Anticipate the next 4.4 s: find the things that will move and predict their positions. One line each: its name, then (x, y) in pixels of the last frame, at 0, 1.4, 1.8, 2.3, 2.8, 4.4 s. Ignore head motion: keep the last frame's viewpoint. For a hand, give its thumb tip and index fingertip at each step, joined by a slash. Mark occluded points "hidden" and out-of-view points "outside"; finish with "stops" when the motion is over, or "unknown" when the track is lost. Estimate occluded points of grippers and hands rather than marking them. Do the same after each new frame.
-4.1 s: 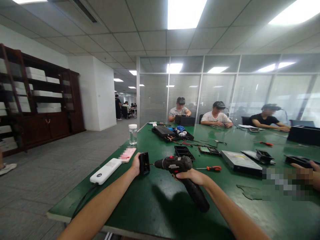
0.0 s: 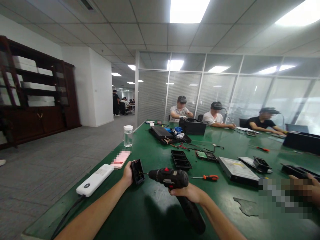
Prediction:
right hand: (173, 195)/(169, 190) (174, 196)/(169, 195) stops

